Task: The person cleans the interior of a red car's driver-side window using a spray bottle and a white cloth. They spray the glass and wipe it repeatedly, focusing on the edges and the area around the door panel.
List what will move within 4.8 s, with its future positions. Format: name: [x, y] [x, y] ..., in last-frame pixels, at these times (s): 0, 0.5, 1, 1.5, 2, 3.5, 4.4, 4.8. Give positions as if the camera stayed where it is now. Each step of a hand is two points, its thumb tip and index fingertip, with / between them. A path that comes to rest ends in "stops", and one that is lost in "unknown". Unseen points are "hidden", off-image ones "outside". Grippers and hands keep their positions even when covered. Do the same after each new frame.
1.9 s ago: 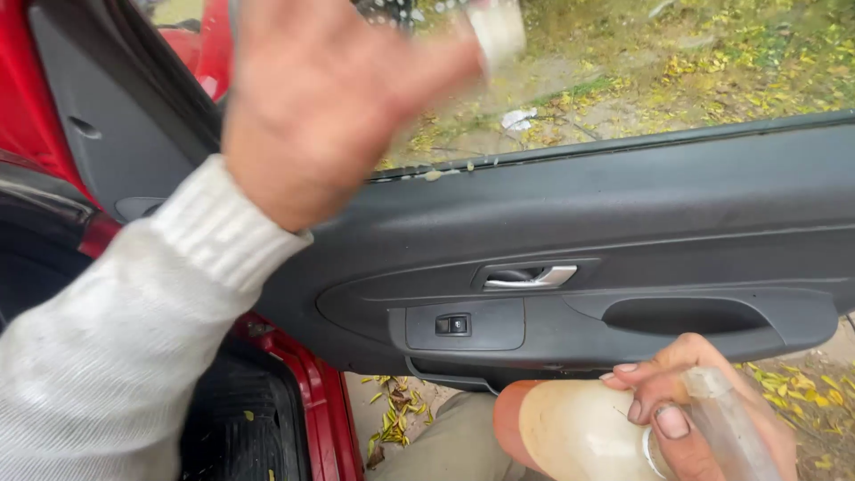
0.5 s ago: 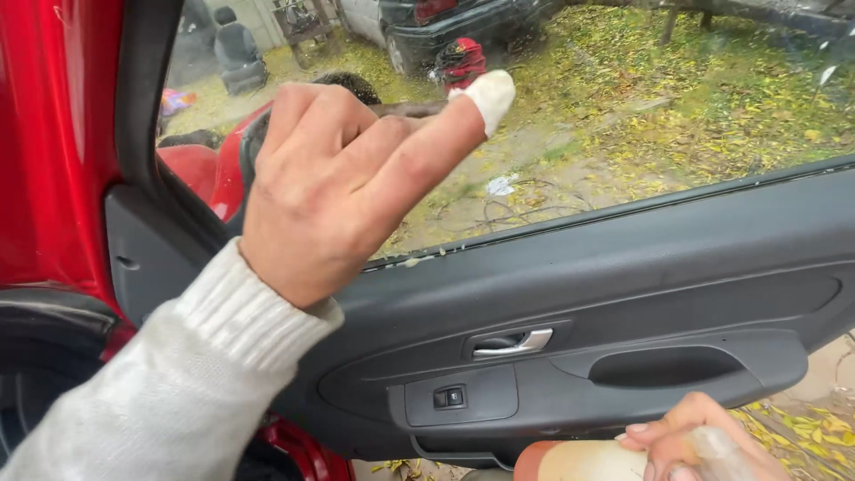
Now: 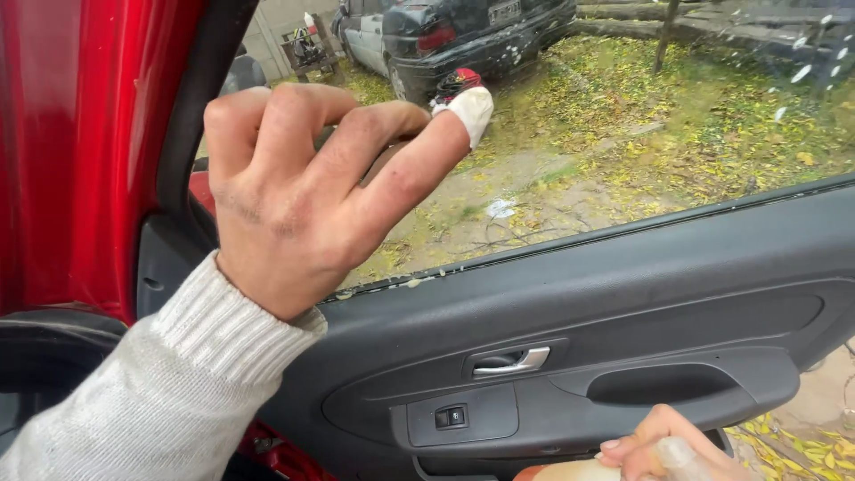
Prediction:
translucent spray bottle with orange liquid: [594, 472] [593, 469] [588, 471] outside outside outside outside outside
thin metal scraper blade: [375, 132] [358, 125] [540, 349] outside outside hidden outside outside
left hand: [386, 141]/[442, 113] [360, 142]/[400, 98] [375, 303]/[301, 309] outside outside outside outside outside
right hand: [650, 456]/[638, 476] [624, 466]/[622, 465] [629, 469]/[627, 474] outside outside outside outside outside

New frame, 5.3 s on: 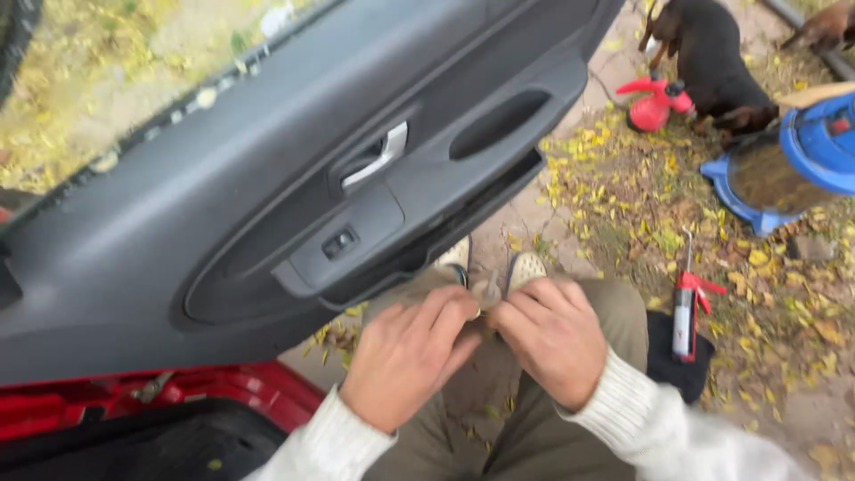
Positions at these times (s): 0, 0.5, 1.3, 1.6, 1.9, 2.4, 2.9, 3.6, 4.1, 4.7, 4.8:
translucent spray bottle with orange liquid: [486, 290] [486, 290] [501, 288] [489, 256] [527, 100] outside outside [232, 341] [454, 205] [489, 297] [485, 299]
thin metal scraper blade: [484, 311] [605, 184] [615, 198] [585, 198] [577, 171] [569, 169] [581, 167] [582, 169] [617, 176] [654, 190] [651, 185]
left hand: [465, 337]/[456, 313] [502, 360]/[483, 317] [509, 294]/[499, 268] [501, 281]/[492, 250] [568, 49]/outside outside outside [206, 328]/[32, 191] [484, 195]/[438, 72] [498, 295]/[481, 270] [498, 296]/[481, 271]
right hand: [499, 329]/[499, 320] [607, 194]/[606, 183] [618, 212]/[621, 194] [587, 205]/[598, 188] [582, 177]/[591, 158] [573, 174]/[581, 157] [584, 174]/[593, 161] [586, 175]/[589, 158] [619, 181]/[625, 167] [657, 195]/[662, 183] [653, 192]/[656, 178]

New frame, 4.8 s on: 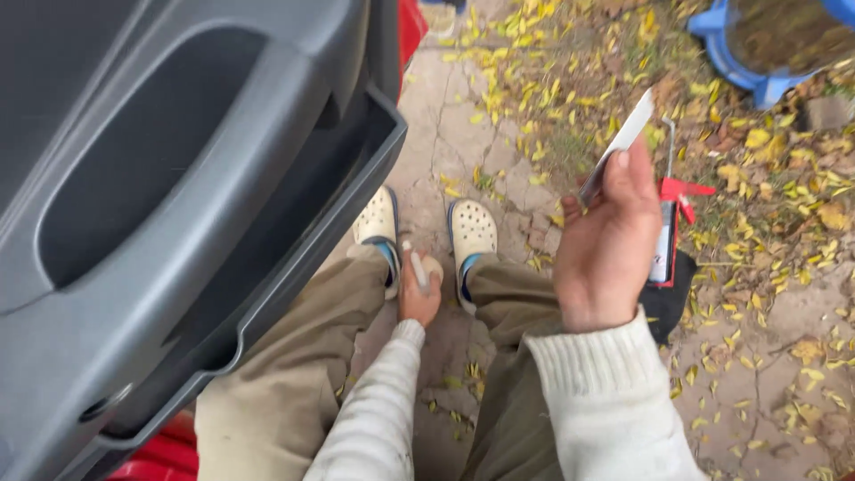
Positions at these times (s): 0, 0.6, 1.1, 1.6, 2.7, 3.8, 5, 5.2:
translucent spray bottle with orange liquid: [426, 273] [404, 314] stops
thin metal scraper blade: [619, 144] [583, 134] [348, 344] hidden hidden hidden hidden hidden
left hand: [436, 276]/[409, 248] outside [260, 451]/[253, 456] [301, 392]/[291, 389] [324, 390]/[328, 389] outside outside outside/[256, 480]
right hand: [621, 162]/[627, 127] [586, 145]/[597, 110] [392, 405]/[360, 276] unknown

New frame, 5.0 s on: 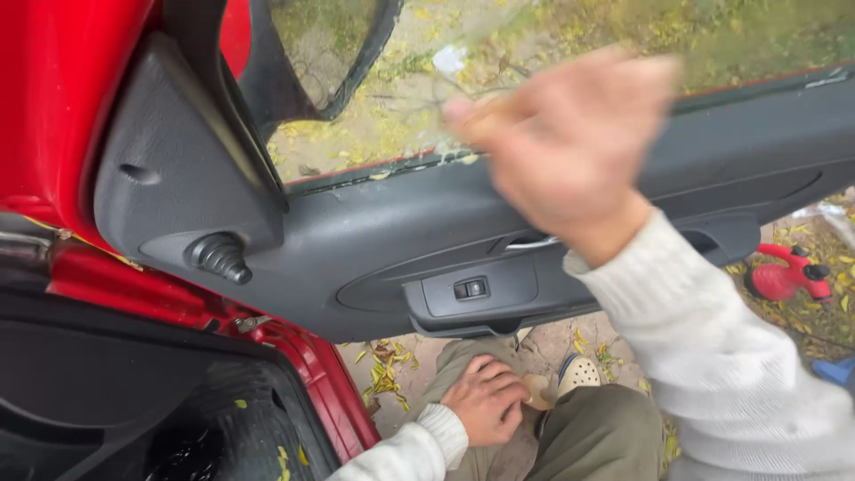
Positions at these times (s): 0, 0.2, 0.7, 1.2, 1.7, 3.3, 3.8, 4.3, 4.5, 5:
thin metal scraper blade: [478, 47] [454, 52] hidden hidden hidden hidden hidden hidden hidden hidden
right hand: [489, 92]/[507, 111] [495, 95]/[487, 102] [443, 138]/[431, 145] [389, 151]/[383, 154] [393, 170]/[366, 171] [630, 133]/[603, 135] [671, 111]/[642, 111] [592, 114]/[599, 125] [561, 109]/[563, 122] [525, 139]/[532, 141]

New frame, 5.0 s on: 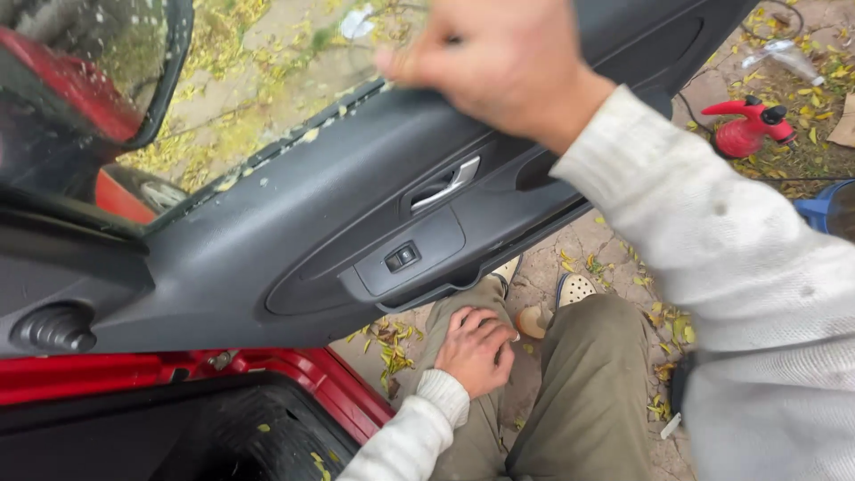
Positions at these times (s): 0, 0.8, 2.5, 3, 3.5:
left hand: [504, 348]/[510, 340] [503, 345]/[508, 337] [510, 336]/[514, 329] [510, 335]/[513, 328] [513, 333]/[515, 322]
right hand: [385, 77]/[391, 77] [371, 78]/[355, 85] [402, 71]/[376, 76] [310, 118]/[302, 118] [303, 128]/[292, 131]

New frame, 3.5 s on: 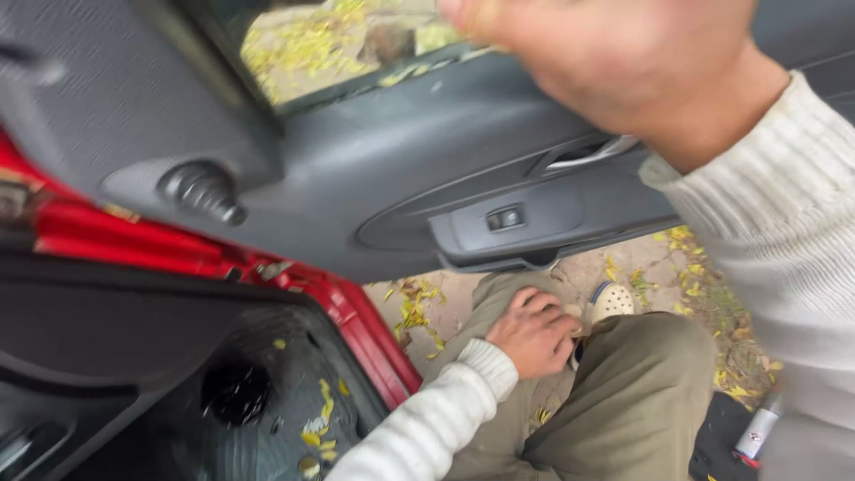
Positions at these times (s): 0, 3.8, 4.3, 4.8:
right hand: [484, 51]/[470, 51] [742, 192]/[784, 150] unknown

